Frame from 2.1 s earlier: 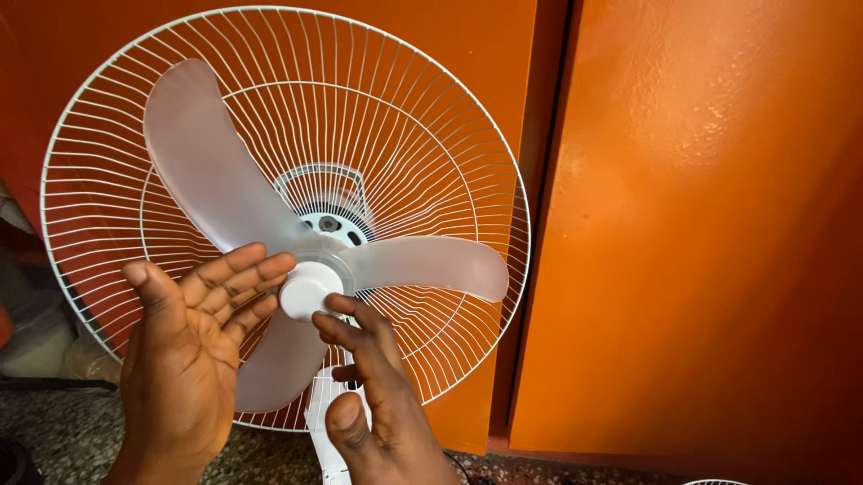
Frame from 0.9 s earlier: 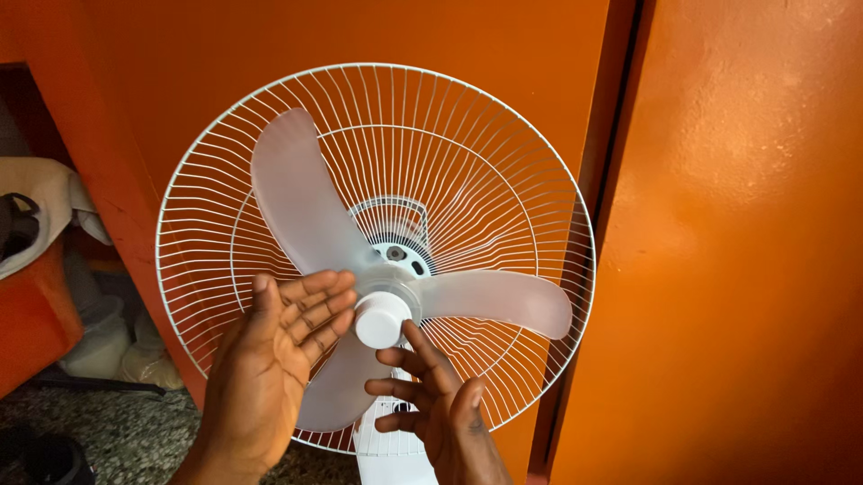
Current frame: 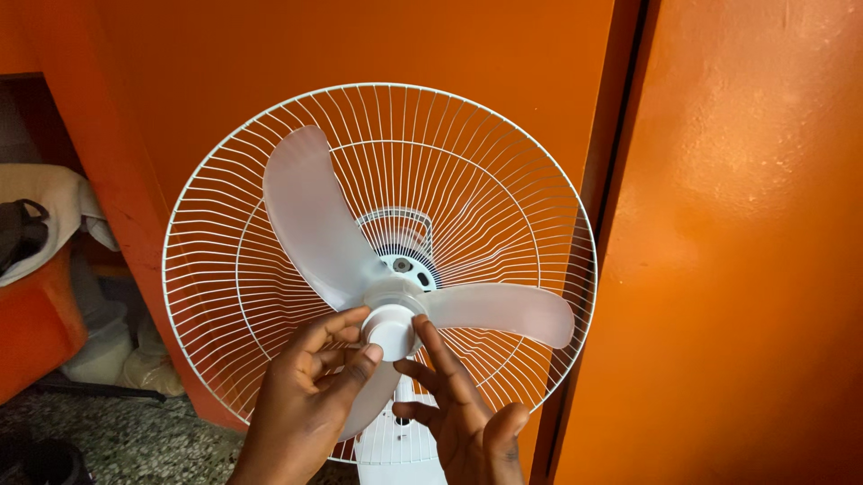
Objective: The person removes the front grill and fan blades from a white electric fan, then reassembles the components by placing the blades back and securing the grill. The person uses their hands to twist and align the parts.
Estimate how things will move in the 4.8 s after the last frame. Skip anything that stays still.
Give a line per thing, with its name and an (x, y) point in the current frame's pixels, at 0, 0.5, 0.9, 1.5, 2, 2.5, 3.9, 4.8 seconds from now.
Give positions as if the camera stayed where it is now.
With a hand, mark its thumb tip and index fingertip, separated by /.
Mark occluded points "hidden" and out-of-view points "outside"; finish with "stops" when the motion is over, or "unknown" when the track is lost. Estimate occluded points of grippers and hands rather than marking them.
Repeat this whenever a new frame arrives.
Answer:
white round blade cap: (390, 333) (394, 332) (392, 335) (395, 330) (394, 328) (399, 336) (380, 356) hidden
translucent three-blade fan rotor: (392, 311) (392, 311) (392, 311) (392, 311) (392, 311) (392, 311) (383, 331) (388, 319)
left hand: (381, 343)/(366, 310) (389, 354)/(368, 366) (384, 359)/(369, 317) (388, 360)/(378, 313) (386, 350)/(374, 323) (391, 356)/(380, 313) (378, 303)/(372, 310) (373, 350)/(338, 320)
right hand: (530, 404)/(425, 331) (553, 409)/(444, 334) (567, 415)/(446, 333) (569, 410)/(454, 327) (564, 404)/(448, 326) (554, 408)/(444, 343) (375, 400)/(372, 348) (438, 353)/(447, 358)

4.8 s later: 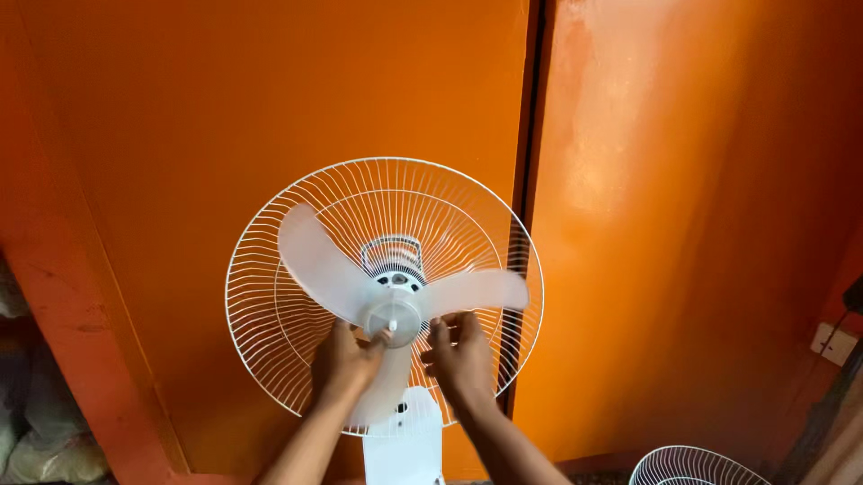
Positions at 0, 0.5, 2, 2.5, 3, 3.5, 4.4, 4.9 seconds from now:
left hand: (389, 339)/(356, 326) (387, 329)/(372, 332) (389, 324)/(371, 337) (381, 323)/(370, 324) (392, 332)/(373, 321) (384, 314)/(385, 326) (394, 332)/(382, 307) (380, 344)/(376, 300)
right hand: (437, 329)/(440, 334) (411, 312)/(423, 304) (405, 319)/(408, 317) (413, 317)/(403, 322) (404, 317)/(417, 314) (399, 312)/(415, 306) (398, 321)/(422, 317) (396, 317)/(408, 316)

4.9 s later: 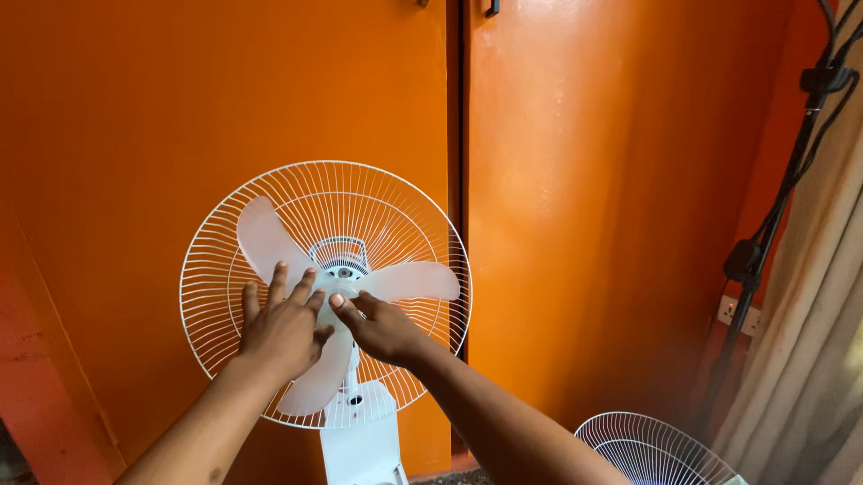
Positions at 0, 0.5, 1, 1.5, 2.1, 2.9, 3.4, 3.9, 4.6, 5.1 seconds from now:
translucent three-blade fan rotor: (337, 303) (330, 306) (328, 308) (332, 303) (330, 294) (327, 287) (336, 292) (351, 293) stops
left hand: (326, 331)/(320, 290) (335, 325)/(328, 315) (343, 321)/(331, 307) (335, 335)/(331, 290) (340, 329)/(335, 299) (347, 316)/(351, 280) (360, 321)/(348, 291) (457, 415)/(456, 349) (516, 413)/(503, 419) (481, 406)/(492, 427)
right hand: (335, 299)/(353, 303) (331, 301)/(355, 304) (341, 299)/(348, 317) (330, 313)/(356, 309) (328, 298)/(355, 296) (329, 285)/(359, 287) (348, 285)/(372, 284) (443, 320)/(453, 339) (508, 422)/(514, 425) (512, 456)/(538, 463)

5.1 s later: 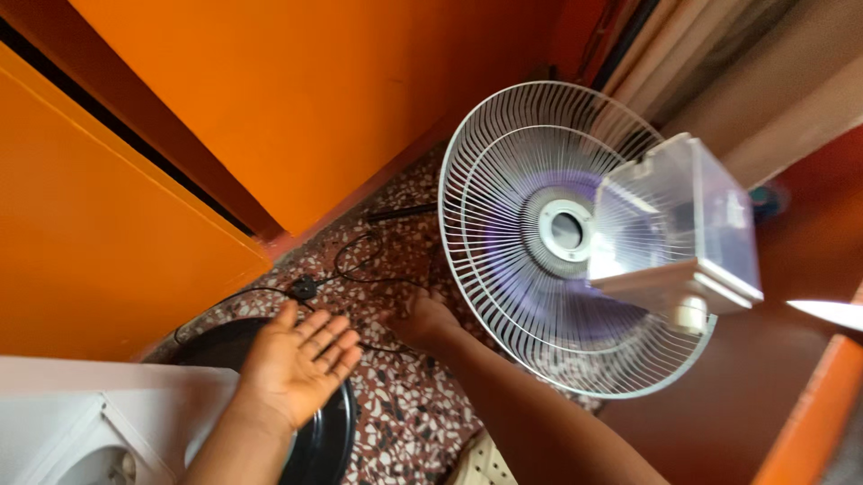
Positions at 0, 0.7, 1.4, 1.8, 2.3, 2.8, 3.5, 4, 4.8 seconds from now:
white round blade cap: (430, 316) (430, 316) hidden hidden (366, 274) (332, 261) outside hidden hidden
left hand: (284, 303)/(327, 312) (265, 285)/(293, 293) (279, 273)/(305, 281) (287, 260)/(317, 270) (317, 271)/(313, 266) (226, 367)/(253, 326) unknown
right hand: (379, 318)/(420, 296) (405, 314)/(423, 299) (396, 337)/(412, 309) (386, 313)/(407, 300) (356, 257)/(344, 290) (262, 333)/(261, 359) unknown

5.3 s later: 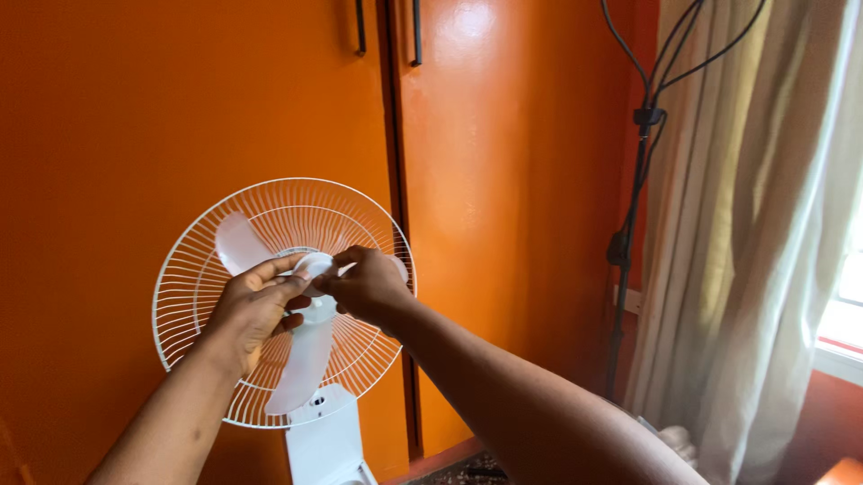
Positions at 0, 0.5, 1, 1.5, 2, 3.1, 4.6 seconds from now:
white round blade cap: (314, 272) (308, 275) (312, 259) (318, 266) (320, 254) (318, 283) (319, 302)
left hand: (303, 277)/(308, 267) (299, 275)/(305, 269) (302, 256)/(306, 255) (317, 263)/(313, 263) (303, 267)/(310, 257) (309, 291)/(309, 274) (312, 303)/(302, 303)
right hand: (316, 282)/(336, 267) (310, 280)/(325, 271) (315, 261)/(324, 259) (321, 268)/(332, 269) (327, 268)/(334, 256) (332, 288)/(328, 280) (323, 299)/(333, 305)

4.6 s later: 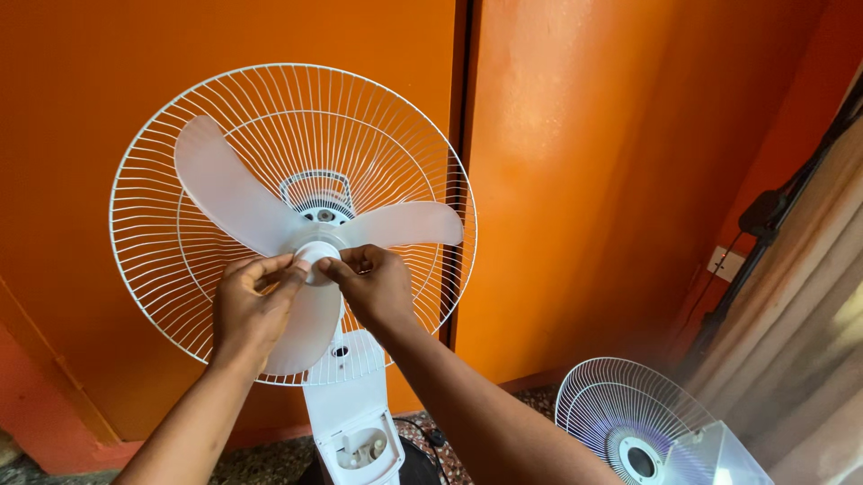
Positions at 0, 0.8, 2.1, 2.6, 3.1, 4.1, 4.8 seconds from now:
white round blade cap: (317, 261) (322, 260) (331, 288) (323, 261) stops
left hand: (307, 264)/(294, 258) (311, 268)/(301, 264) (320, 307)/(315, 281) (316, 271)/(299, 254) (311, 273)/(291, 273) (301, 248)/(280, 228) (305, 256)/(299, 244)
right hand: (321, 263)/(339, 266) (322, 272)/(344, 261) (339, 297)/(346, 281) (331, 276)/(344, 254) (326, 271)/(343, 255) (338, 276)/(327, 248) (335, 241)/(347, 297)

